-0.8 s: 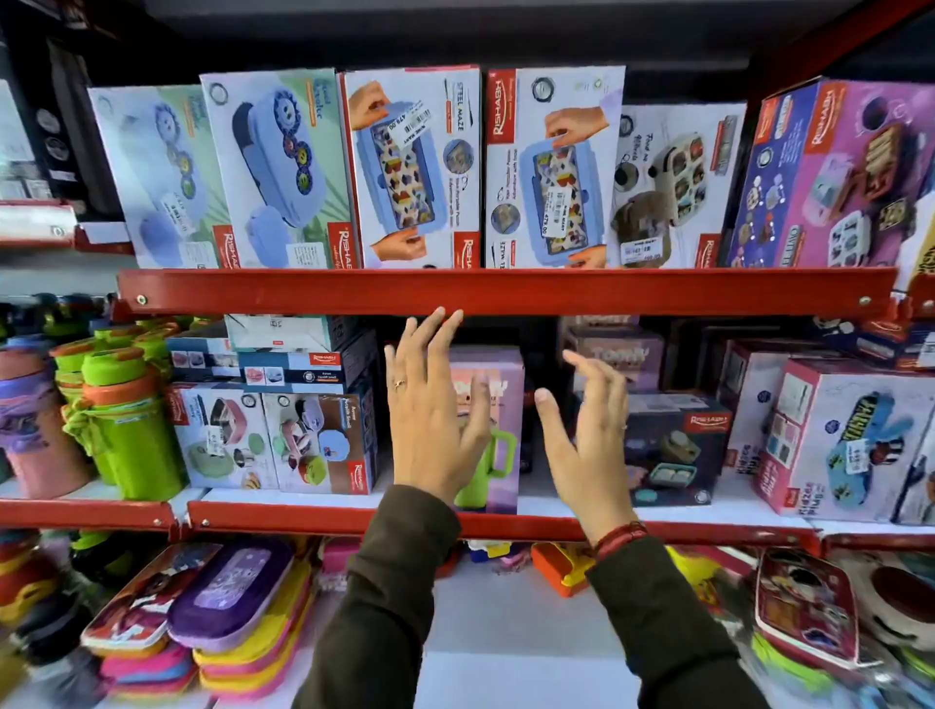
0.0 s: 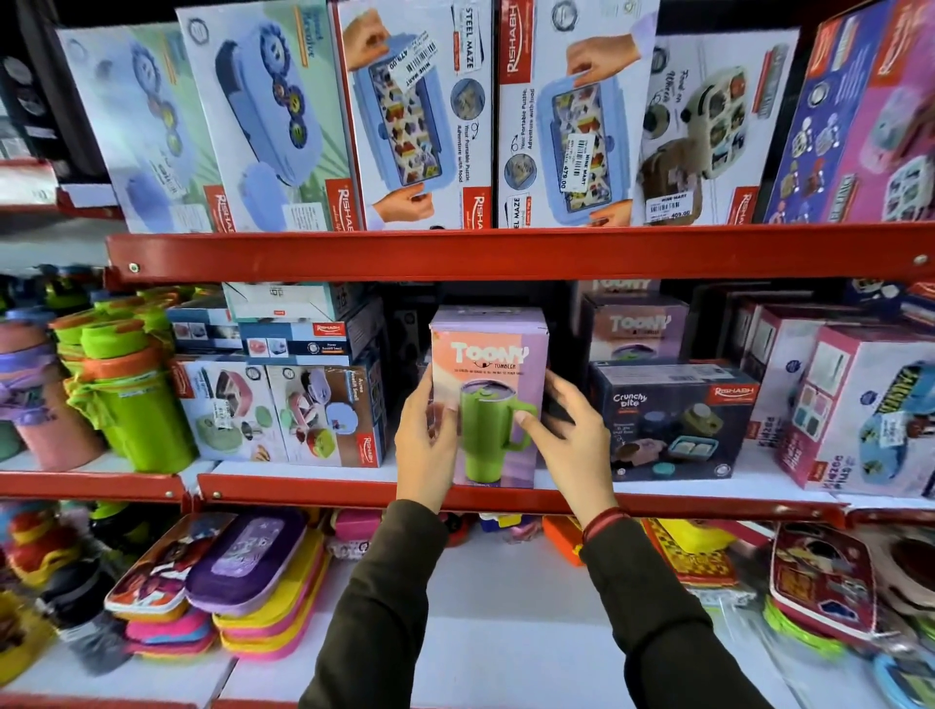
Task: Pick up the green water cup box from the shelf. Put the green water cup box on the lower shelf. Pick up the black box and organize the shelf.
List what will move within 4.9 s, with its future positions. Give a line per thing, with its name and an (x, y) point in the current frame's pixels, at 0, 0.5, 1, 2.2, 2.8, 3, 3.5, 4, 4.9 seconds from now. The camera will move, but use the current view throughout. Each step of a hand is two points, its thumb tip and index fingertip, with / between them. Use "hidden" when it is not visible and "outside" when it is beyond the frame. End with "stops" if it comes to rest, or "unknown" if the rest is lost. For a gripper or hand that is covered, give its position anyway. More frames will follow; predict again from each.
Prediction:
purple Toony box with green cup picture: (486, 398) (531, 433) (572, 585) (559, 623) stops
black Crunchy Bite lunch box carton: (675, 421) (675, 421) (675, 421) (675, 421) (670, 419) (658, 414) (589, 452) (529, 424) (478, 427)
left hand: (452, 409)/(435, 369) (481, 425)/(460, 385) (530, 594)/(509, 546) (551, 533)/(546, 488) (610, 449)/(587, 415) (585, 436)/(562, 403) (501, 463)/(486, 433) (451, 450)/(439, 416) (422, 469)/(388, 435)
right hand: (523, 419)/(541, 373) (577, 438)/(606, 387) (615, 611)/(649, 552) (673, 522)/(691, 488) (727, 444)/(736, 419) (727, 449)/(732, 414) (681, 474)/(681, 441) (607, 459)/(615, 410) (578, 488)/(586, 435)

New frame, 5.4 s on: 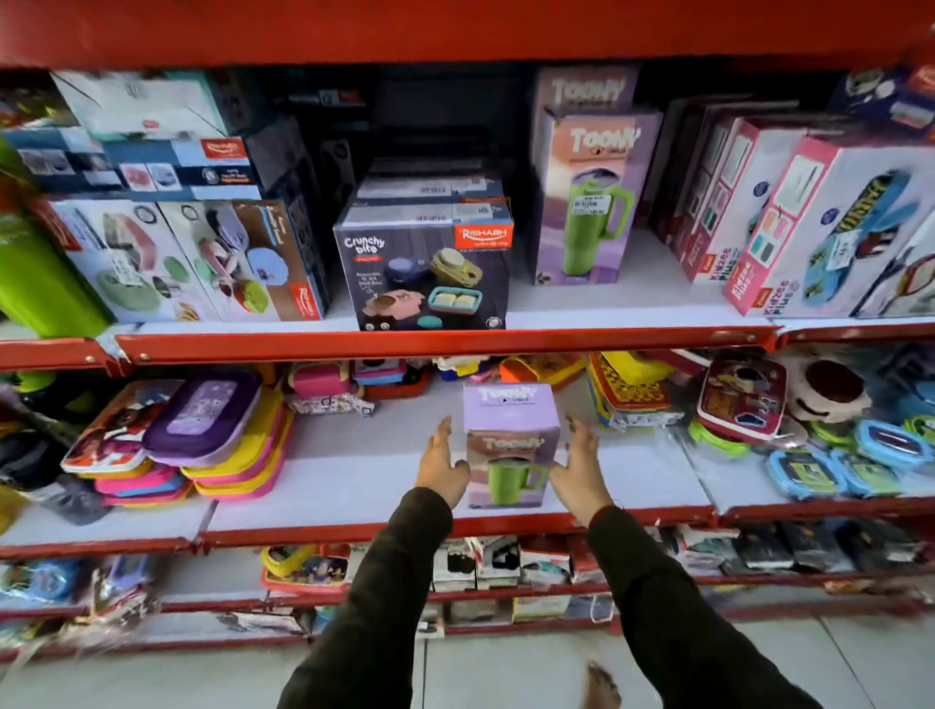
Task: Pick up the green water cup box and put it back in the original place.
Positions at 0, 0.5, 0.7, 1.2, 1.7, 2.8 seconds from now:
purple Toony box with green cup picture: (510, 446) (524, 432) (534, 401) (561, 317) (605, 268) (610, 230)
left hand: (460, 466)/(452, 425) (485, 443)/(469, 410) (490, 394)/(473, 359) (494, 289)/(478, 243) (553, 250)/(529, 197) (562, 231)/(552, 179)
right hand: (546, 471)/(561, 422) (566, 453)/(578, 411) (582, 409)/(598, 368) (638, 296)/(648, 266) (694, 252)/(706, 218) (649, 236)/(682, 194)

